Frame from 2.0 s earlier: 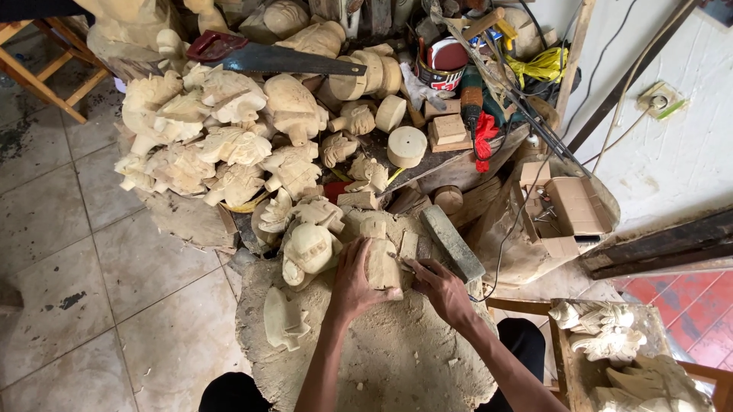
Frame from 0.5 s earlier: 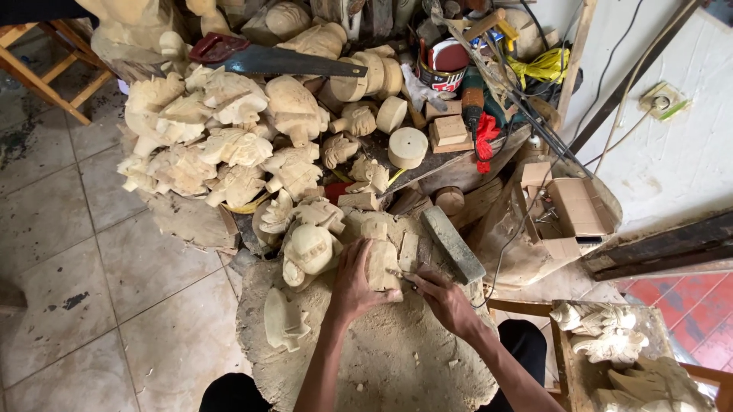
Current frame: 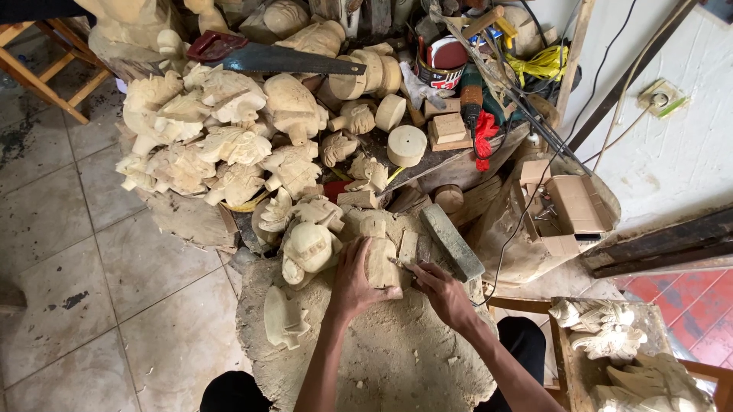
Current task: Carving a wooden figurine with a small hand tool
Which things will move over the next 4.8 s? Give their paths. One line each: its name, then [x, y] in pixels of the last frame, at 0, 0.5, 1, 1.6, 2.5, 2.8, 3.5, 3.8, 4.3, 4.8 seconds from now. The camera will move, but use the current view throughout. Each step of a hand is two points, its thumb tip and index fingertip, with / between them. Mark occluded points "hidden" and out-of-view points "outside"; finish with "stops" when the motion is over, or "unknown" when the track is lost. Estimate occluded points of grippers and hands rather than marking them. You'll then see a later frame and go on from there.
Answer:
rough pale wooden figurine block: [381, 261] [387, 254] stops
left hand: [395, 295]/[370, 240] [400, 284]/[375, 232] [400, 278]/[379, 234] stops
right hand: [420, 283]/[409, 268] [429, 276]/[418, 260] [425, 276]/[416, 260] [425, 274]/[415, 258] [422, 276]/[411, 265] [426, 272]/[414, 259] [426, 267]/[409, 255] [423, 262]/[409, 250] [425, 271]/[410, 265] [423, 269]/[410, 261]

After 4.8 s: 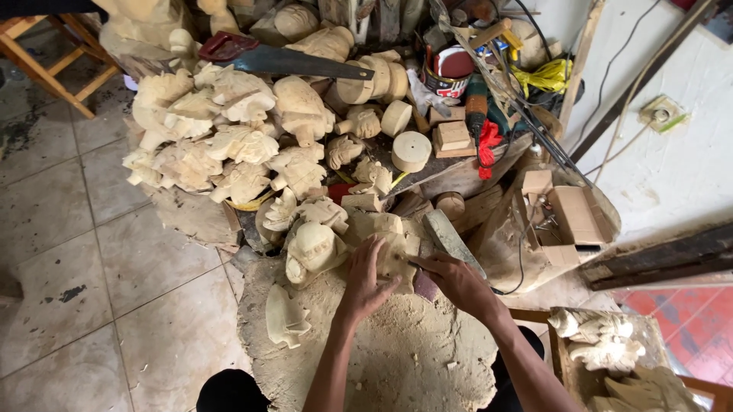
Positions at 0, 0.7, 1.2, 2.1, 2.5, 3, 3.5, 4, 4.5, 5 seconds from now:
right hand: [427, 273]/[413, 264] [424, 272]/[410, 262] [423, 268]/[408, 257] [425, 269]/[420, 257] [432, 282]/[423, 254] [439, 294]/[420, 244] [423, 291]/[415, 253] [427, 275]/[413, 254] [429, 278]/[417, 261] [429, 285]/[416, 268]

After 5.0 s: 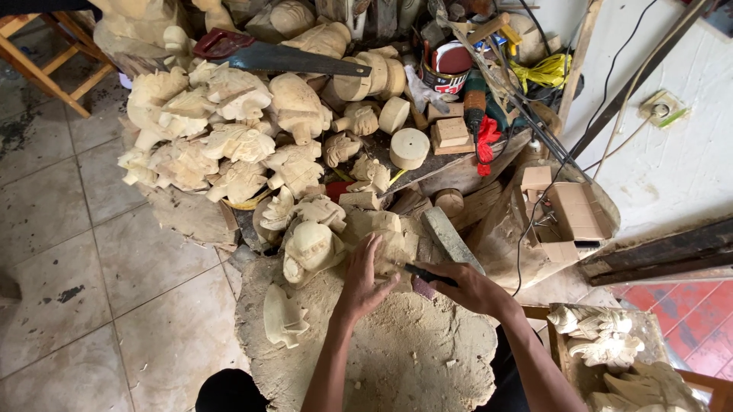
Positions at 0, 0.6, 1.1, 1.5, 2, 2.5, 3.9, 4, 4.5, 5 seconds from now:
left hand: [399, 275]/[381, 235] [397, 278]/[380, 237] [400, 275]/[377, 235] [399, 283]/[379, 232] stops
right hand: [428, 283]/[414, 265] [431, 287]/[419, 270] [433, 288]/[421, 271] [429, 290]/[420, 275] [423, 291]/[414, 280] [424, 296]/[416, 283] [427, 285]/[416, 268] [427, 284]/[414, 267] [424, 283]/[408, 264] [420, 288]/[403, 271]

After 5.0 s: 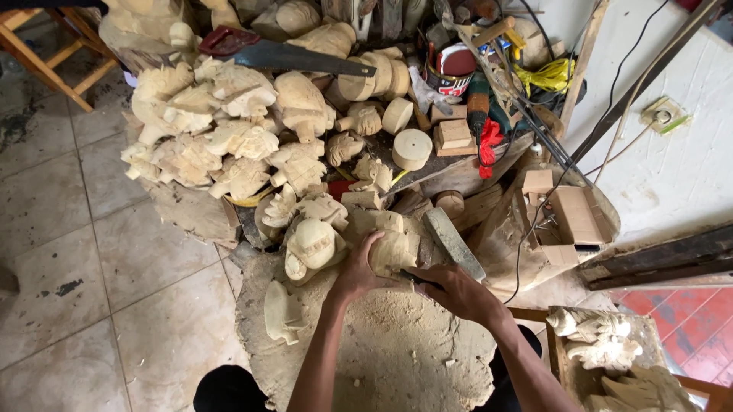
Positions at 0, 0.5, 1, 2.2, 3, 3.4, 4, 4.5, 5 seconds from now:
small black corded rotary carving tool: [420, 279] [421, 276] [421, 268] [422, 277] [420, 272] [421, 263] [423, 286] [424, 288] [419, 281]
right hand: [422, 286]/[405, 269] [422, 283]/[406, 268] [423, 276]/[407, 260] [420, 288]/[405, 270] [421, 280]/[407, 263] [424, 269]/[409, 253] [422, 293]/[412, 279] [423, 295]/[413, 280] [416, 288]/[405, 277]

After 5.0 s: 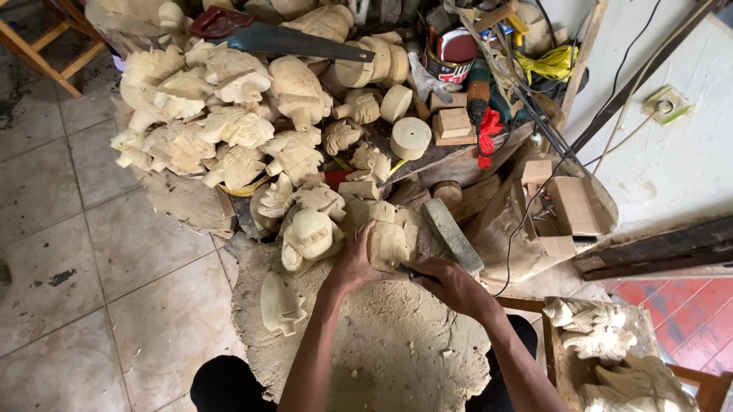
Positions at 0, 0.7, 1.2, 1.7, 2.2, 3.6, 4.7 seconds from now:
small black corded rotary carving tool: [418, 274] [412, 268] [408, 264] [409, 262] [412, 268] [433, 263] [426, 230]
left hand: [397, 282]/[374, 220] [397, 285]/[374, 220] [396, 281]/[374, 218] [397, 280]/[375, 216] [392, 281]/[373, 219] [406, 273]/[370, 222] [406, 270]/[367, 213]
right hand: [415, 280]/[405, 269] [406, 275]/[399, 261] [406, 271]/[394, 258] [408, 270]/[395, 258] [409, 277]/[396, 263] [435, 276]/[431, 252] [427, 238]/[423, 218]

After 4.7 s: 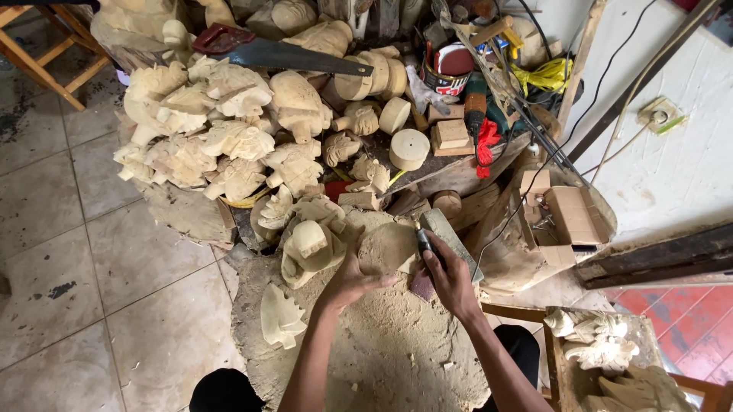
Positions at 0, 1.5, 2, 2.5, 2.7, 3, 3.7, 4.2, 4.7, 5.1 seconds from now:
rough pale wooden figurine block: [386, 248] [389, 232] [386, 229] [385, 227] [385, 227] [384, 226] [382, 225] [381, 223] stops
small black corded rotary carving tool: [425, 244] [413, 261] [414, 259] [422, 245] [427, 243] [428, 244] [408, 258] [413, 251] [406, 257] [405, 261]
left hand: [406, 284]/[366, 228] [401, 254]/[365, 211] [392, 254]/[365, 209] [389, 253]/[362, 209] [389, 252]/[363, 208] [389, 251]/[360, 206] [391, 252]/[362, 206] [390, 248]/[361, 203] [397, 246]/[365, 198] [393, 242]/[365, 198]
right hand: [426, 252]/[422, 232] [423, 273]/[409, 248] [420, 270]/[411, 255] [426, 260]/[417, 242] [430, 257]/[420, 237] [430, 253]/[421, 235] [417, 270]/[404, 255] [417, 265]/[408, 250] [410, 268]/[400, 251] [410, 273]/[400, 255]

